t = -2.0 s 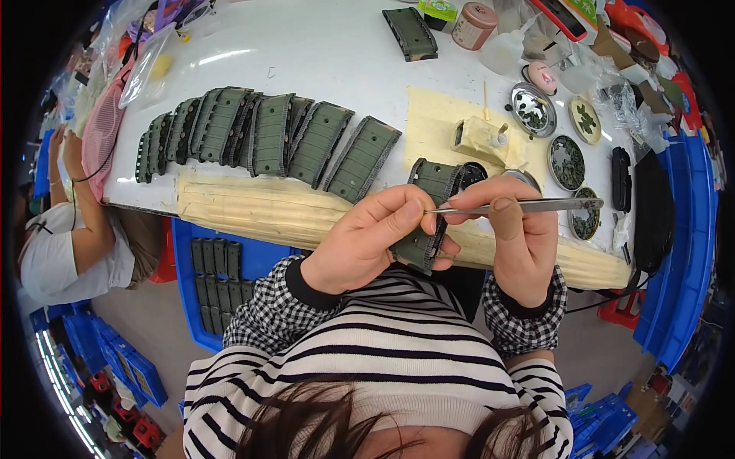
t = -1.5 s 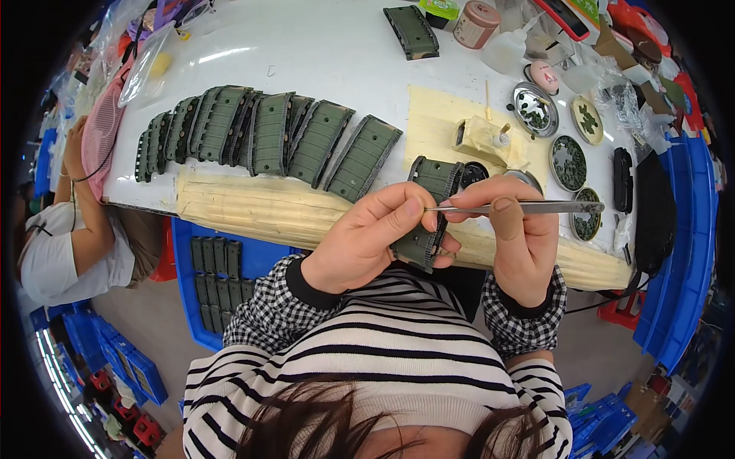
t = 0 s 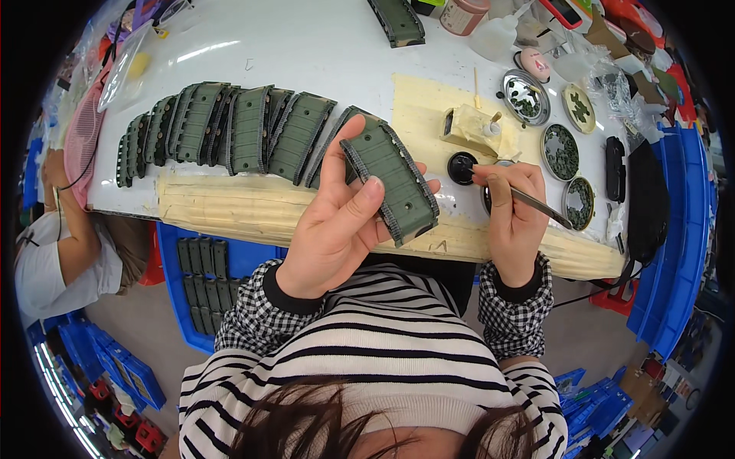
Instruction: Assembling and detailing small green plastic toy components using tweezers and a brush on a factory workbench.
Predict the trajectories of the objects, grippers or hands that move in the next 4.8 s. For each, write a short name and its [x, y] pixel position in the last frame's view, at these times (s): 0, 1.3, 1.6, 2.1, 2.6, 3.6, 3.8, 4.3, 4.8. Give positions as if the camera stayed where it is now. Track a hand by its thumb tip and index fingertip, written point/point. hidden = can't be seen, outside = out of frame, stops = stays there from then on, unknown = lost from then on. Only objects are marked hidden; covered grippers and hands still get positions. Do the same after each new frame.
green toy tank hull: [390, 179] [389, 177] [386, 175] [372, 165] [369, 180] [400, 201] [402, 202] [406, 206] [421, 216]
metal tweezers: [523, 197] [510, 259] [514, 257] [547, 240] [550, 241] [547, 216] [548, 217] [548, 212] [517, 254]
left hand: [369, 170]/[368, 119] [358, 164]/[363, 122] [359, 164]/[359, 121] [343, 160]/[347, 114] [364, 175]/[347, 124] [384, 180]/[402, 184] [387, 180]/[407, 188] [394, 182]/[412, 195] [429, 202]/[430, 218]
right hand: [485, 177]/[481, 168] [476, 238]/[462, 218] [482, 239]/[465, 217] [554, 236]/[511, 205] [527, 217]/[519, 205] [522, 194]/[521, 187] [521, 193]/[520, 188] [523, 190]/[521, 183] [464, 239]/[460, 218]

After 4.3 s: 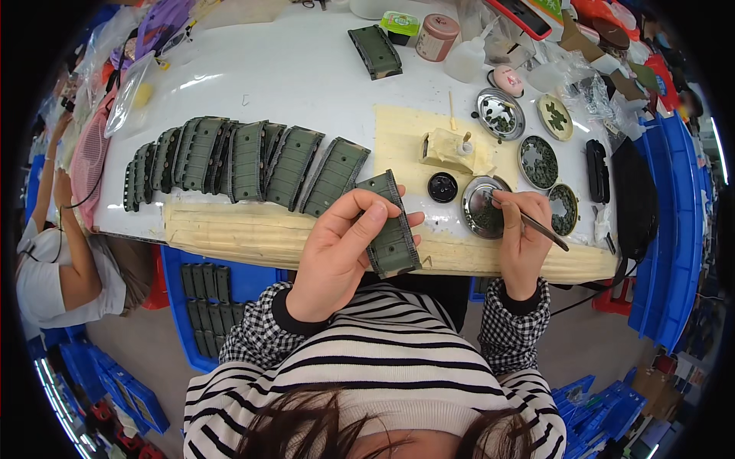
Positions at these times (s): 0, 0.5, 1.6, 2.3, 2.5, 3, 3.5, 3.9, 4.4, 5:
green toy tank hull: [388, 225] [404, 234] [411, 250] [402, 232] [369, 211] [355, 213] [360, 203] [361, 205] stops
metal tweezers: [528, 220] [492, 260] [490, 257] [521, 225] [508, 211] [497, 209] [493, 251] [491, 247] [488, 247] [482, 272]
left hand: [376, 204]/[394, 215] [409, 220]/[413, 236] [401, 214]/[411, 242] [401, 223]/[398, 167] [387, 230]/[368, 161] [364, 211]/[358, 172] [357, 192]/[367, 168] [359, 194]/[369, 170] [365, 196]/[371, 172] [363, 200]/[362, 172]
right hand: [502, 203]/[500, 196] [441, 251]/[437, 233] [451, 255]/[437, 231] [508, 209]/[474, 204] [481, 192]/[466, 189] [466, 193]/[457, 188] [464, 243]/[437, 226] [455, 236]/[434, 221] [450, 232]/[432, 220] [449, 255]/[434, 233]

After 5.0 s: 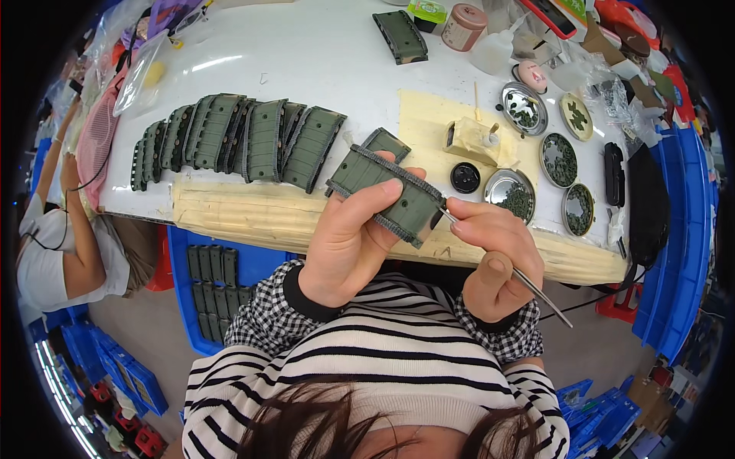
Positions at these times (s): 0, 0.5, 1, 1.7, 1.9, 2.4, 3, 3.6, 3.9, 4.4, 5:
green toy tank hull: [386, 195] [388, 198] [389, 199] [391, 198] [390, 198] [390, 199] [404, 205] [431, 218] [458, 236] [452, 239] [451, 239]
metal tweezers: [508, 266] [507, 278] [503, 279] [494, 284] [489, 286] [491, 288] [556, 216] [556, 217] [525, 282] [537, 240] [532, 240]
left hand: [389, 184]/[387, 156] [389, 189]/[390, 157] [390, 189]/[391, 158] [391, 188]/[390, 157] [389, 189]/[388, 157] [390, 190]/[389, 155] [418, 213]/[416, 166] [425, 205]/[440, 207] [444, 198]/[461, 229] [438, 194]/[447, 232] [436, 199]/[446, 233]
right hand: [476, 246]/[461, 223] [466, 266]/[461, 233] [458, 270]/[462, 233] [456, 264]/[462, 231] [450, 268]/[459, 232] [456, 273]/[465, 236] [533, 198]/[526, 193] [535, 198]/[526, 193] [481, 265]/[489, 229] [516, 233]/[481, 221] [506, 231]/[474, 220]

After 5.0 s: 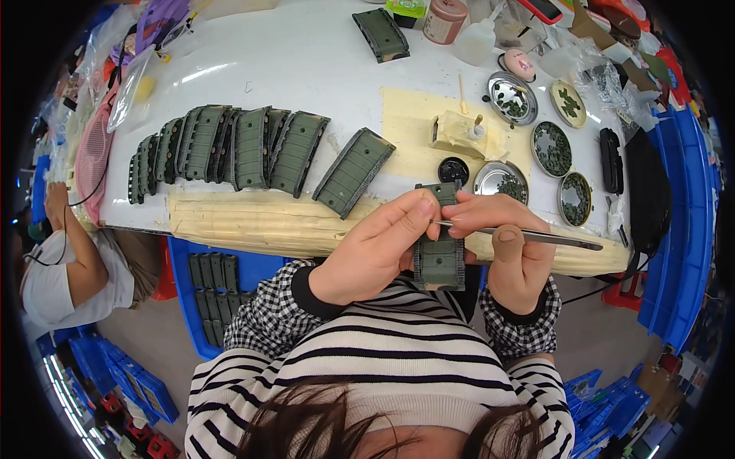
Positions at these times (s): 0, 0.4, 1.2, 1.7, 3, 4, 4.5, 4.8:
green toy tank hull: [439, 236] [407, 191] [382, 174] [382, 174] [383, 175] stops
metal tweezers: [520, 234] [529, 204] [518, 262] [504, 255] [491, 272] [485, 292] stops
left hand: [420, 197]/[433, 231] [394, 192]/[380, 121] [354, 167]/[345, 126] [354, 169]/[351, 126] [354, 170]/[352, 124] [354, 174]/[355, 125] stops
right hand: [492, 226]/[459, 216] [502, 185]/[483, 183] [495, 246]/[463, 226] [477, 245]/[445, 223] [457, 268]/[440, 229] [429, 291]/[433, 245] stops

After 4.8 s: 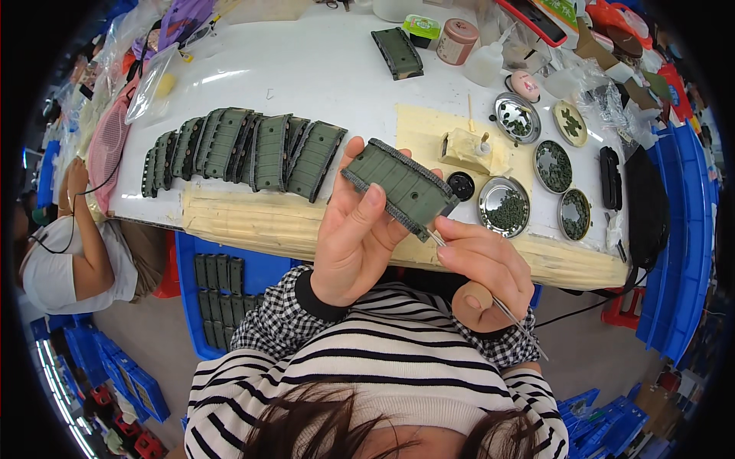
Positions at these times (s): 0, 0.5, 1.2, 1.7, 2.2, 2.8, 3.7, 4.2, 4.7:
green toy tank hull: [399, 188] [408, 162] [444, 229] [428, 260] [413, 225] [418, 224] [422, 231] [420, 229] [416, 225]
metal tweezers: [488, 294] [534, 272] [497, 237] [589, 231] [582, 229] [573, 227] [500, 254] [488, 272] [614, 239]
tiny green plastic part: hidden hidden hidden hidden hidden [512, 179] [447, 197] [447, 193] hidden
left hand: [371, 184]/[373, 135] [352, 142]/[404, 146] [368, 178]/[450, 182] [417, 287]/[450, 242] [422, 243]/[428, 195] [420, 247]/[425, 196] [418, 256]/[423, 221] [421, 249]/[424, 205] [423, 244]/[426, 200]
right hand: [438, 294]/[443, 246] [532, 278]/[516, 218] [440, 247]/[456, 200] [583, 191]/[573, 171] [544, 165]/[549, 162] [530, 197]/[529, 182] [461, 213]/[461, 193] [467, 229]/[464, 192] [573, 222]/[577, 217]

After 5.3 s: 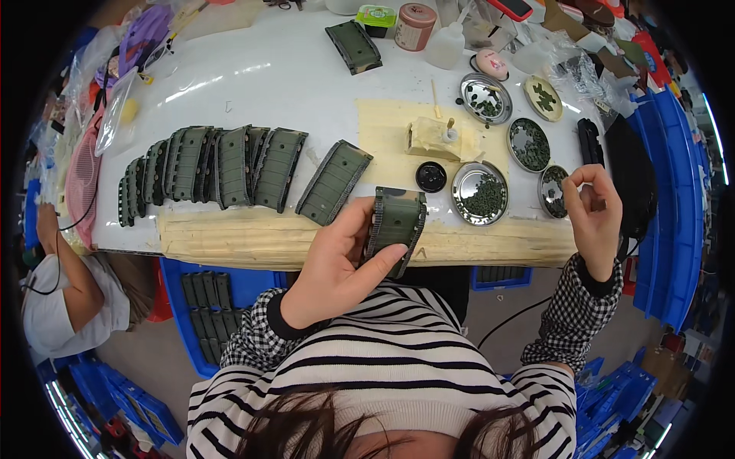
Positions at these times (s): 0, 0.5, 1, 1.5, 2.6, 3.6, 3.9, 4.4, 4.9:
green toy tank hull: [395, 231] [389, 226] [382, 217] [382, 228] [397, 234] [396, 233] [394, 229] [377, 233] [382, 243]
metal tweezers: [596, 204] [445, 295] [448, 290] [454, 245] [482, 259] [463, 269] [479, 255] [480, 147] [499, 203]
thin wooden applicator brush: [449, 123] [449, 123] [449, 123] [449, 123] [449, 123] [449, 123] [449, 123] [449, 124] [448, 171]
tiny green plastic part: hidden [390, 243] [392, 232] [392, 185] [413, 196] [408, 199] hidden hidden hidden
left hand: [397, 252]/[397, 200] [380, 232]/[399, 229] [379, 231]/[389, 208] [391, 241]/[380, 168] [394, 247]/[402, 178] [384, 244]/[400, 179] [393, 242]/[394, 177] [357, 200]/[393, 178] [365, 205]/[412, 190]
right hand: [559, 190]/[566, 187] [409, 248]/[408, 236] [409, 237]/[407, 223] [410, 196]/[412, 181] [426, 217]/[422, 194] [420, 213]/[419, 197] [436, 203]/[438, 181] [468, 132]/[465, 112] [475, 164]/[460, 152]

